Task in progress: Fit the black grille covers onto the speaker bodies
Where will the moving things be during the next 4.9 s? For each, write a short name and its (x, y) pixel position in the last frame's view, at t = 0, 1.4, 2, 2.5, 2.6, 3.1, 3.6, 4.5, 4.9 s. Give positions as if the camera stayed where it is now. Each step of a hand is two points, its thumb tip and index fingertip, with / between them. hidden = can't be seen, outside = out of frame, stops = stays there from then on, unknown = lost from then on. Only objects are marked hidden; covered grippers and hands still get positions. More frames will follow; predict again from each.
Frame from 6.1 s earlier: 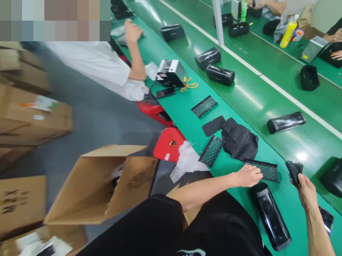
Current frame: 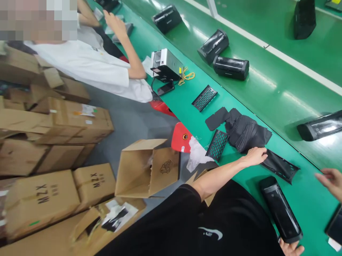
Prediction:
black perforated grille cover: (279, 166) (281, 171) (282, 173) (285, 171) (286, 172) (290, 172) (291, 176) stops
black mesh fabric piece: (278, 164) (283, 171) (283, 174) (287, 171) (288, 173) (292, 173) (293, 178) (291, 177) (290, 176)
left hand: (267, 157)/(265, 158) (274, 157)/(275, 152) (277, 157)/(275, 155) (279, 158)/(277, 152) (280, 157)/(278, 152) (280, 164)/(283, 151) (280, 168)/(285, 154) (280, 161)/(281, 155) (279, 159)/(280, 155)

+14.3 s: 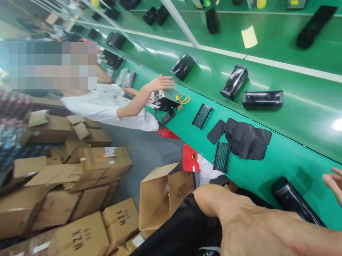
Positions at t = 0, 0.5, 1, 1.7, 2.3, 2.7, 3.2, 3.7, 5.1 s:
black perforated grille cover: (222, 157) (222, 157) (223, 156) (291, 160) (293, 161) (292, 161) (290, 163) (298, 171) (297, 183)
black mesh fabric piece: hidden hidden (259, 148) (328, 170) (298, 166) (294, 162) (290, 163) (298, 172) (297, 184)
right hand: (322, 176)/(328, 170) (278, 160)/(283, 164) (265, 154)/(268, 155) outside (313, 165)/(313, 169) (303, 160)/(310, 152) (306, 159)/(305, 156) (322, 178)/(321, 165) (321, 188)/(323, 188)

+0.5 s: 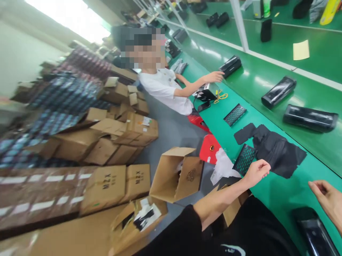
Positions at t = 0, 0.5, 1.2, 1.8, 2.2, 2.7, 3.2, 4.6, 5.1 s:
black perforated grille cover: (244, 159) (245, 157) (322, 189) (324, 191) (321, 190) (319, 191) (334, 205) (334, 218) (334, 219)
black mesh fabric piece: hidden (286, 162) outside (330, 198) (324, 192) (320, 191) (336, 205) (336, 219) (336, 220)
left hand: (272, 167)/(269, 171) (239, 157)/(239, 158) (324, 181)/(328, 182) (327, 187)/(328, 189) (326, 191)/(324, 185) (305, 175)/(304, 175) (327, 187)/(320, 179) (322, 188)/(316, 183) (321, 188)/(316, 183)
right hand: (309, 183)/(312, 189) (293, 171)/(294, 173) outside outside (338, 194)/outside (341, 194)/(340, 191) outside outside outside

